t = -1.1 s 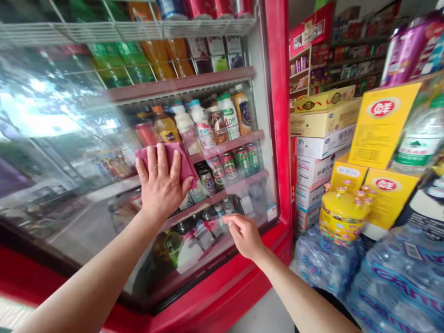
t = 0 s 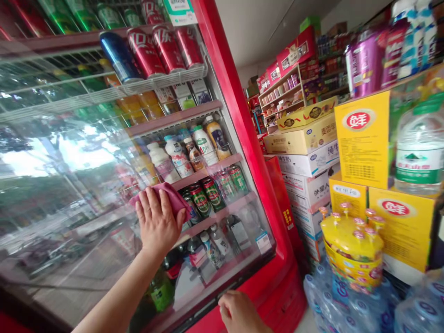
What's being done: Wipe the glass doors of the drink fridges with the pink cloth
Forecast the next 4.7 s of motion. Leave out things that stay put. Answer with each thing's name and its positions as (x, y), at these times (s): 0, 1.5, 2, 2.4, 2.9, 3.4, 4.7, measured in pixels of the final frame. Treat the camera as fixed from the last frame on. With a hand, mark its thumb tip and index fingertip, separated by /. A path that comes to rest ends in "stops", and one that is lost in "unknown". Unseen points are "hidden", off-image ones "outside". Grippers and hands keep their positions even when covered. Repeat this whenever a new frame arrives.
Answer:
pink cloth: (162, 201) (116, 126) (151, 110) (195, 113) (95, 145) outside outside
left hand: (182, 211)/(160, 190) (147, 138)/(114, 104) (179, 119)/(159, 89) (211, 127)/(203, 97) unknown

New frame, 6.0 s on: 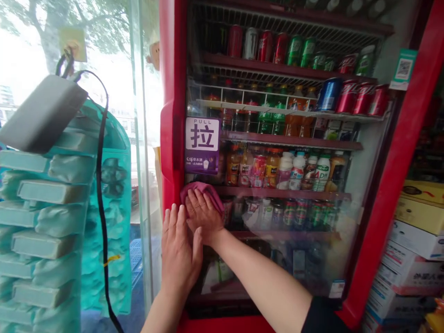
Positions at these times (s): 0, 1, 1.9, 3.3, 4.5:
pink cloth: (202, 199) (234, 197) (294, 192) (262, 192) (308, 184)
left hand: (200, 229)/(184, 205) (208, 237)/(193, 213) (238, 234)/(224, 209) (256, 223)/(239, 198) unknown
right hand: (187, 215)/(187, 195) (212, 212)/(221, 192) (274, 200)/(292, 184) (248, 210)/(250, 190) (293, 198)/(296, 180)

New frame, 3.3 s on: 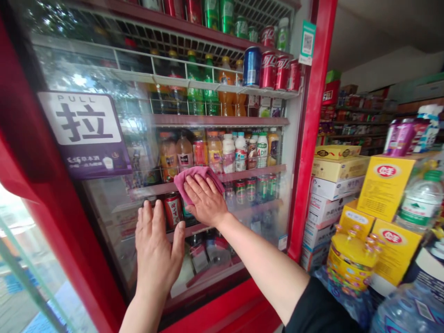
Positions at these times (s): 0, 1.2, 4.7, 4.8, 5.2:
pink cloth: (198, 184) (244, 165) (294, 147) (292, 144) (243, 146)
right hand: (183, 208)/(183, 185) (232, 182)/(233, 163) (282, 153)/(295, 142) (280, 147)/(294, 138) (236, 163)/(236, 143)

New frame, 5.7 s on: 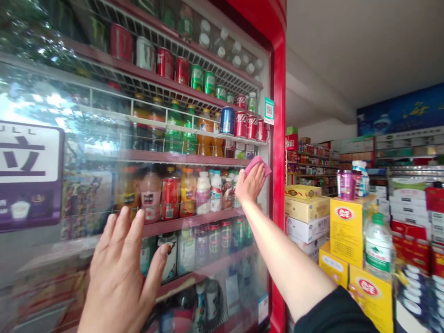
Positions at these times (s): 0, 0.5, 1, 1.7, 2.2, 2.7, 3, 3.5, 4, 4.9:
pink cloth: (257, 170) (222, 174) (256, 161) (149, 167) (179, 152) outside outside outside (1, 271) (12, 321)
left hand: (164, 248)/(145, 209) (180, 208)/(177, 176) (146, 209)/(137, 175) (99, 214)/(81, 172) outside outside outside outside outside outside
right hand: (243, 171)/(258, 163) (211, 192)/(215, 168) (243, 163)/(258, 156) (133, 194)/(130, 163) (157, 166)/(177, 143) outside outside outside outside outside

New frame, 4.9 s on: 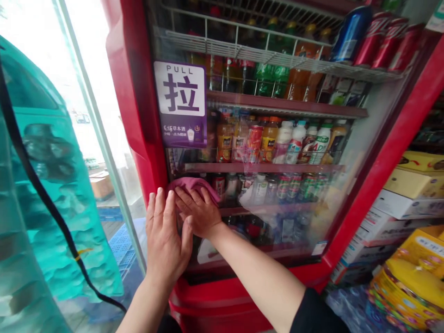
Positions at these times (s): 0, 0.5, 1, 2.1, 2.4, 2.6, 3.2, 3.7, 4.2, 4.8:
pink cloth: (194, 191) (245, 185) (292, 147) (277, 108) (240, 73) (222, 136) (295, 109) (249, 141) (304, 121) (262, 108)
left hand: (190, 218)/(173, 191) (223, 215)/(214, 189) (216, 208)/(204, 182) (201, 205)/(182, 176) unknown
right hand: (181, 213)/(171, 195) (233, 201)/(230, 185) (271, 163)/(282, 143) (253, 137)/(264, 101) (216, 104)/(219, 61) (205, 164)/(202, 132) (266, 129)/(289, 99) (231, 164)/(232, 136) (272, 134)/(298, 107) (246, 132)/(250, 100)

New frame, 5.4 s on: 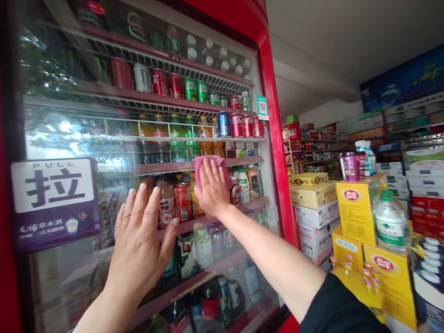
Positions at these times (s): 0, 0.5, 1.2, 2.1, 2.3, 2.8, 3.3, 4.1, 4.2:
pink cloth: (212, 173) (226, 176) (215, 187) (225, 190) (234, 169) (266, 169) (236, 223) (216, 231) (201, 236)
left hand: (177, 221)/(160, 188) (206, 221)/(198, 192) (221, 211)/(213, 186) (231, 212)/(226, 187) (234, 211)/(229, 186) (236, 222)/(230, 197) (212, 262)/(200, 233) outside/(94, 311) outside/(74, 324)
right hand: (196, 187)/(200, 166) (215, 189)/(216, 169) (211, 205)/(204, 187) (218, 208)/(213, 190) (227, 183)/(224, 165) (257, 180)/(262, 164) (221, 240)/(229, 218) (201, 247)/(215, 224) (183, 255)/(199, 229)

